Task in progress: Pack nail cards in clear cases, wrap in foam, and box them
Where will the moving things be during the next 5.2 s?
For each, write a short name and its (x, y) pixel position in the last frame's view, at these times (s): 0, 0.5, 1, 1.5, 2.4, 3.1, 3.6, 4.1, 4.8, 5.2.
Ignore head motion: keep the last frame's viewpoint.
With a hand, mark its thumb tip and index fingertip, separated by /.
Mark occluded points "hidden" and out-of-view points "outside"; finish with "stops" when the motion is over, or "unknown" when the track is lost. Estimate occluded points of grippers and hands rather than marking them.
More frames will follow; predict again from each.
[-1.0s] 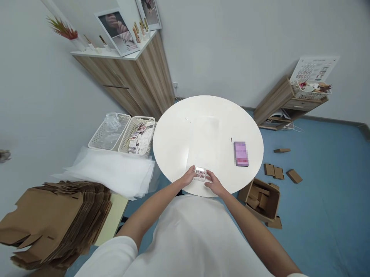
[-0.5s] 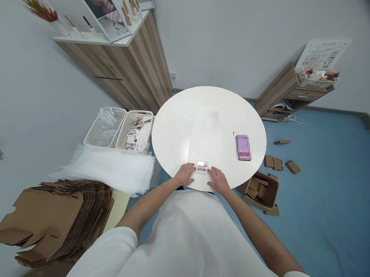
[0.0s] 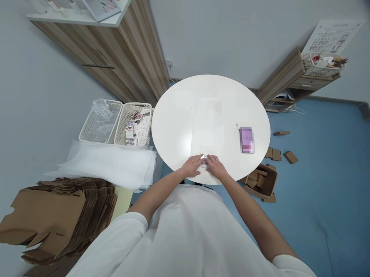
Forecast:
clear case with nail card: (204, 160) (201, 167) hidden hidden hidden (204, 153) (203, 152) (203, 152) hidden hidden
white foam wrapping sheet: (207, 132) (206, 140) (206, 139) (207, 139) (209, 139) (206, 138) (204, 138) (205, 138) (205, 147) (204, 146)
left hand: (200, 174)/(205, 161) (195, 171)/(202, 166) (198, 163)/(199, 161) (197, 159)/(198, 156) (197, 168)/(203, 157) (198, 152)/(197, 152) (192, 151)/(190, 151) (198, 160)/(203, 149) (198, 160)/(198, 158) (193, 151)/(191, 153)
right hand: (207, 170)/(204, 162) (204, 178)/(202, 167) (211, 164)/(209, 161) (208, 167)/(205, 159) (206, 169)/(204, 161) (210, 152)/(210, 154) (217, 149)/(218, 148) (206, 161)/(205, 151) (210, 164)/(208, 161) (210, 153)/(211, 155)

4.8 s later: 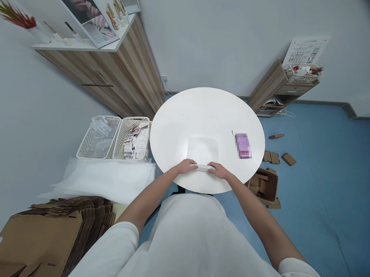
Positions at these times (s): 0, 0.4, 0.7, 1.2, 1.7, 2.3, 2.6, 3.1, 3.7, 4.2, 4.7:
white foam wrapping sheet: (203, 155) (203, 154) (202, 154) (203, 154) (202, 153) (198, 151) (197, 151) (196, 155) (195, 157) (198, 156) (198, 157)
left hand: (197, 168)/(197, 167) (192, 160)/(190, 162) (191, 160)/(189, 161) (189, 161)/(188, 154) (199, 173)/(203, 163) (200, 173)/(202, 162) (200, 175)/(203, 163) (192, 169)/(180, 161) (192, 167)/(190, 168) (200, 170)/(201, 166) (195, 169)/(197, 164)
right hand: (209, 172)/(207, 169) (209, 161)/(210, 163) (212, 158)/(213, 159) (220, 158)/(223, 155) (212, 161)/(216, 158) (204, 158)/(205, 158) (205, 160)/(203, 157) (203, 169)/(201, 159) (204, 171)/(199, 161) (202, 166)/(198, 162) (202, 165)/(201, 162)

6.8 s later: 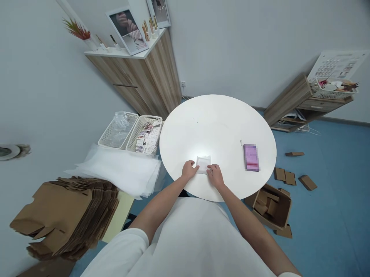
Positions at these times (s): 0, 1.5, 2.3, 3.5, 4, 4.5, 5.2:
white foam wrapping sheet: (203, 165) (168, 139) stops
brown cardboard mailer box: (53, 212) (53, 212) (53, 212) (53, 212) (52, 218) (53, 218) (33, 219)
left hand: (199, 167)/(195, 164) (166, 151)/(163, 143) (162, 156)/(160, 148) (72, 236)/(75, 225) (62, 240)/(62, 232) (72, 234)/(73, 231) (49, 241)/(43, 231)
right hand: (209, 171)/(207, 167) (169, 146)/(172, 141) (174, 150)/(178, 143) (103, 198)/(103, 195) (89, 196)/(91, 194) (76, 194)/(81, 191) (50, 193)/(60, 187)

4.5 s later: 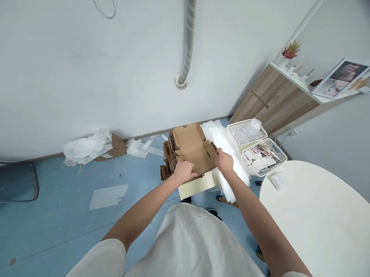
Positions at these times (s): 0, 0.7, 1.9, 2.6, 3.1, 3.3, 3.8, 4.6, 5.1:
brown cardboard mailer box: (194, 151) (199, 147) (263, 162) outside (352, 261) (344, 252) (326, 249) (322, 249) (327, 250)
left hand: (197, 174)/(193, 170) (198, 170)/(195, 158) (228, 168)/(221, 154) (308, 235)/(300, 227) (312, 241)/(300, 233) (301, 223)/(296, 221) (297, 225)/(292, 223) (297, 256)/(306, 242) (300, 252)/(299, 249)
right hand: (217, 154)/(217, 154) (227, 148)/(226, 146) (309, 191)/(306, 192) outside outside outside outside outside outside

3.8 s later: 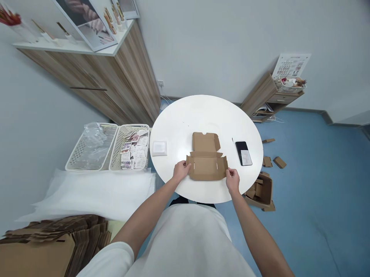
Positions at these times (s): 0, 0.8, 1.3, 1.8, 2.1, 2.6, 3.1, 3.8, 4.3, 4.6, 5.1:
left hand: (190, 165)/(189, 166) (205, 181)/(201, 166) (203, 177)/(203, 174) (197, 175)/(201, 176) (197, 175)/(202, 172) (197, 176)/(199, 155) (199, 179)/(199, 158) (182, 177)/(180, 168) (186, 169)/(186, 167) (192, 169)/(189, 167) (187, 172)/(186, 171)
right hand: (228, 170)/(228, 170) (232, 164)/(233, 160) (227, 158)/(228, 154) (218, 155)/(216, 148) (219, 154)/(216, 149) (223, 161)/(216, 156) (213, 178)/(212, 158) (211, 176)/(209, 158) (210, 177)/(208, 160) (209, 179)/(207, 161) (210, 184)/(206, 164)

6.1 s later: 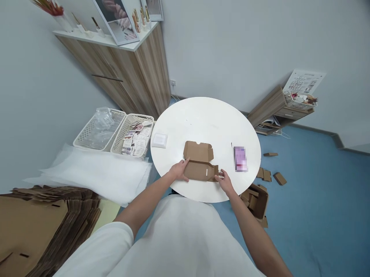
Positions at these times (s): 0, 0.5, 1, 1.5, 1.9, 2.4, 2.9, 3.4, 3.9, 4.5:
white foam wrapping sheet: (160, 140) (160, 140) (160, 140) (160, 140) (160, 140) (160, 140) (163, 143) (180, 159) (206, 167) (206, 168)
brown cardboard mailer box: (198, 162) (199, 161) (202, 161) (205, 160) stops
left hand: (189, 182)/(190, 159) (192, 183)/(191, 159) (194, 179)/(190, 161) (197, 176)/(195, 164) (195, 174)/(189, 163) (162, 148)/(154, 141) (158, 146)/(157, 145) (175, 159)/(177, 160) (200, 168)/(199, 163) (201, 171)/(200, 167)
right hand: (217, 175)/(222, 168) (211, 172)/(211, 168) (212, 174)/(213, 172) (214, 172)/(216, 169) (218, 171)/(221, 167) (171, 149)/(172, 146) (167, 146)/(169, 147) (187, 162)/(187, 158) (212, 171)/(212, 165) (211, 171)/(210, 169)

